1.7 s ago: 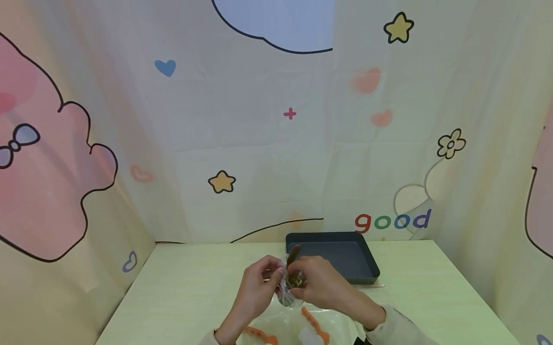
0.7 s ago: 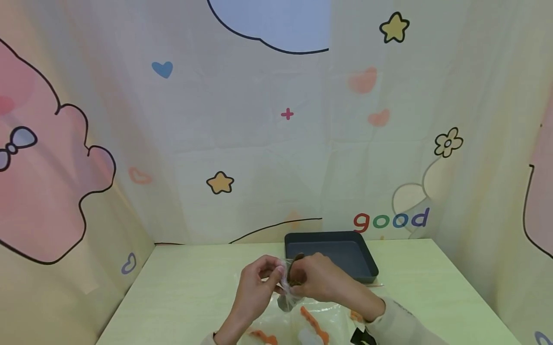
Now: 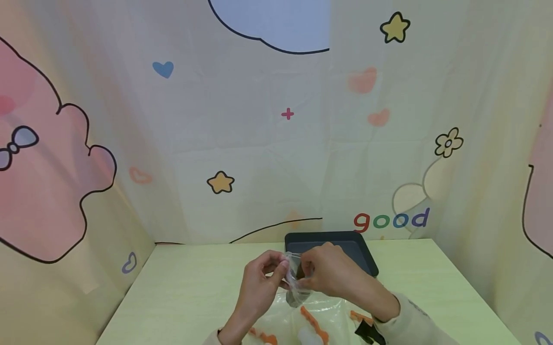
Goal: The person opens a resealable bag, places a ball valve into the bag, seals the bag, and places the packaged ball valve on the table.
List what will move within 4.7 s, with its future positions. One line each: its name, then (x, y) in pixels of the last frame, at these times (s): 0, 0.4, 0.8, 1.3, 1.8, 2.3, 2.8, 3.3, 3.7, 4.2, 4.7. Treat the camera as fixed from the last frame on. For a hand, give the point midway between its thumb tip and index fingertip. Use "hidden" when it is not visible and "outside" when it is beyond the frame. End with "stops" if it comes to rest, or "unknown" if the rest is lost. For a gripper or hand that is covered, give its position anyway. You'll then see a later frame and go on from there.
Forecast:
brass ball valve: (296, 288) (296, 291) (287, 283) (287, 283) (289, 292) (301, 298) (316, 297) (309, 311) (306, 314) (302, 316) (303, 321)
clear resealable plastic bag: (295, 284) (295, 283) (291, 276) (290, 276) (294, 273) (299, 276) (306, 279) (303, 296) (303, 301) (302, 304) (301, 306)
left hand: (290, 257) (293, 255) (286, 249) (285, 248) (281, 247) (278, 248) (282, 248) (307, 260) (306, 267) stops
right hand: (301, 277) (303, 273) (309, 257) (303, 274) (307, 260) (312, 253) (316, 252) (313, 260) (312, 264) stops

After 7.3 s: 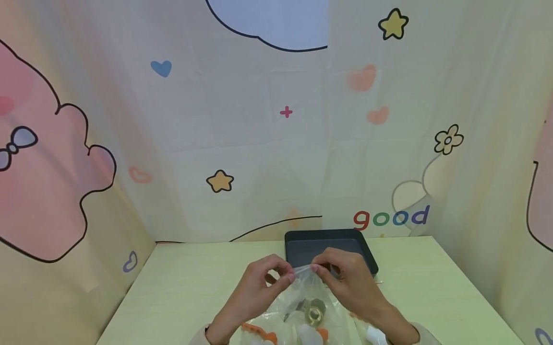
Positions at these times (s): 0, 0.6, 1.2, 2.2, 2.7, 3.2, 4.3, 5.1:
left hand: (295, 269) (289, 267) (283, 265) (284, 259) (306, 263) (307, 265) (302, 265) (296, 266)

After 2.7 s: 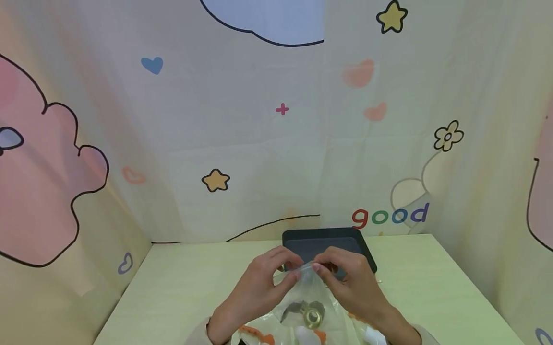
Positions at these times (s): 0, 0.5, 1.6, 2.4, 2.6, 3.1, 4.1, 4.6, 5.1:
left hand: (302, 266) (303, 267) (298, 268) (292, 269) (291, 270) (288, 271) (282, 275) (277, 276) (268, 277)

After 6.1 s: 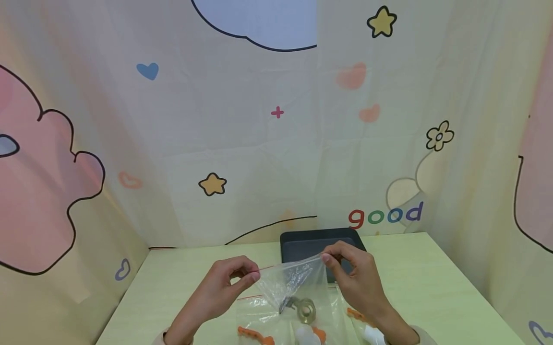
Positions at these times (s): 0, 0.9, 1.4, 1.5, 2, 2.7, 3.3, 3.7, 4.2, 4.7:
brass ball valve: (302, 309) (311, 310) (310, 313) (308, 314) (311, 312) (308, 313) (308, 316) (309, 316) (312, 312) (315, 312)
clear resealable plastic bag: (293, 293) (297, 296) (296, 299) (295, 298) (298, 299) (297, 301) (297, 304) (296, 302) (298, 299) (300, 297)
left hand: (263, 271) (268, 278) (276, 278) (276, 278) (280, 276) (284, 276) (285, 279) (278, 281) (273, 282) (269, 282)
right hand: (320, 253) (314, 256) (311, 258) (312, 258) (311, 258) (309, 260) (306, 262) (309, 260) (313, 258) (316, 255)

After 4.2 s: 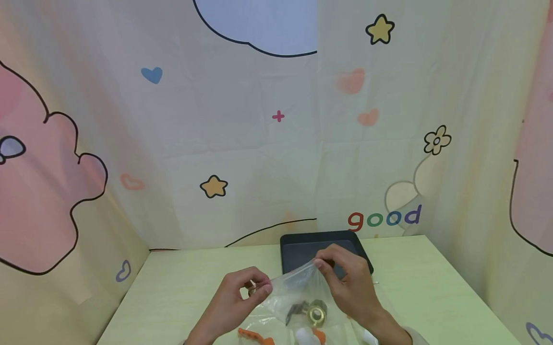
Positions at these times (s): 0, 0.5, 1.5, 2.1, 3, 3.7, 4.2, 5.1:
brass ball valve: (312, 311) (315, 312) (270, 312) (246, 311) (205, 340) (197, 344) outside (208, 338)
clear resealable plastic bag: (298, 298) (300, 296) (277, 298) (257, 296) (210, 324) (198, 339) (205, 326) (213, 320)
left hand: (274, 281) (270, 282) (256, 262) (238, 258) (186, 290) (178, 311) (192, 292) (202, 280)
right hand: (314, 258) (317, 255) (311, 263) (293, 275) (249, 300) (236, 316) (241, 293) (246, 281)

